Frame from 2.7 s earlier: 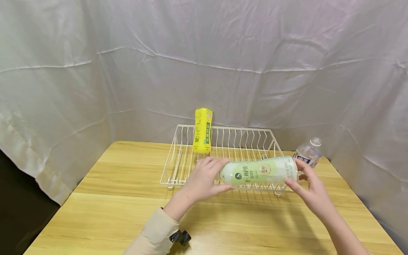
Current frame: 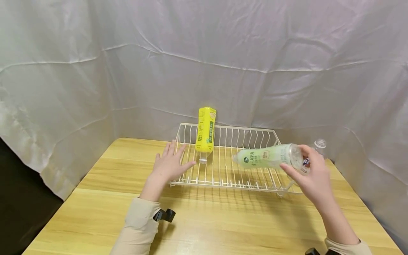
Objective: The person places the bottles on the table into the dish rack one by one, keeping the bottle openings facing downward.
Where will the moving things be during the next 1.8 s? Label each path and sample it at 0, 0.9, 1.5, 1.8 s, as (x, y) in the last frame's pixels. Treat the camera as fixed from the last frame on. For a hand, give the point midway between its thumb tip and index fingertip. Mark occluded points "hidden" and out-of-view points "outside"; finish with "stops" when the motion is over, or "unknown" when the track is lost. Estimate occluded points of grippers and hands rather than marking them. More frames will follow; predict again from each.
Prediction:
pale green plastic bottle: (268, 157) (250, 149) (239, 140) (235, 137)
right hand: (289, 156) (264, 139) (246, 122) (241, 118)

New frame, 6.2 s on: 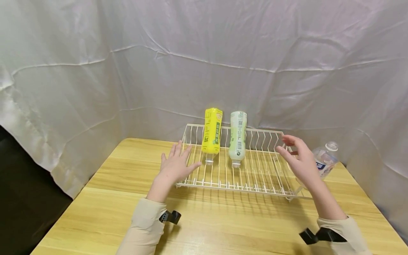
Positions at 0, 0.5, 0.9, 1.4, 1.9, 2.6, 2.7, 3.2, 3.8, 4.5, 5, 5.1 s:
clear plastic bottle with blue and white label: (321, 162) (321, 162) (321, 162) (321, 162) (321, 162) (321, 162) (321, 162) (321, 163) (320, 164) (322, 159) (319, 156) (316, 155)
right hand: (281, 142) (306, 165) (328, 172) (333, 174) (323, 178) (318, 180) (318, 181) (317, 183) (317, 182) (325, 175) (331, 169) (331, 168)

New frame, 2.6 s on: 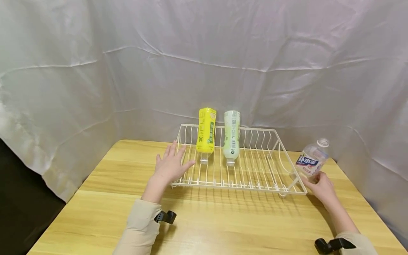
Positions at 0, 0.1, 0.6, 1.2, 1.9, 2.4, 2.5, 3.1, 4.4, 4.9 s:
clear plastic bottle with blue and white label: (312, 159) (312, 159) (312, 159) (312, 161) (313, 156) (310, 152) (307, 152) (294, 153) (263, 170) (257, 174)
right hand: (309, 176) (310, 177) (309, 179) (309, 178) (317, 171) (322, 165) (321, 164) (315, 164) (286, 171) (281, 174)

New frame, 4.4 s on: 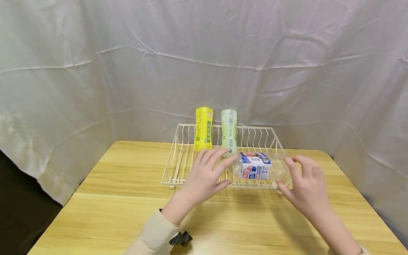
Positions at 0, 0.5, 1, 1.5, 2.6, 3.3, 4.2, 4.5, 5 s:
clear plastic bottle with blue and white label: (259, 168) (254, 171) (255, 169) (256, 168) (262, 172) (284, 160) (296, 156) (293, 157) (284, 159)
left hand: (235, 168) (236, 170) (234, 168) (235, 169) (237, 170) (222, 159) (193, 151) stops
right hand: (283, 168) (278, 172) (279, 169) (283, 165) (290, 171) (314, 162) (322, 157) (314, 157) (302, 157)

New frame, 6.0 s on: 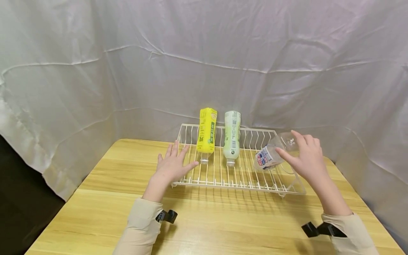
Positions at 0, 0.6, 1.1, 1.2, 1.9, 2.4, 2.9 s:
clear plastic bottle with blue and white label: (276, 152) (264, 144) (259, 140) stops
right hand: (286, 140) (269, 123) (260, 118) stops

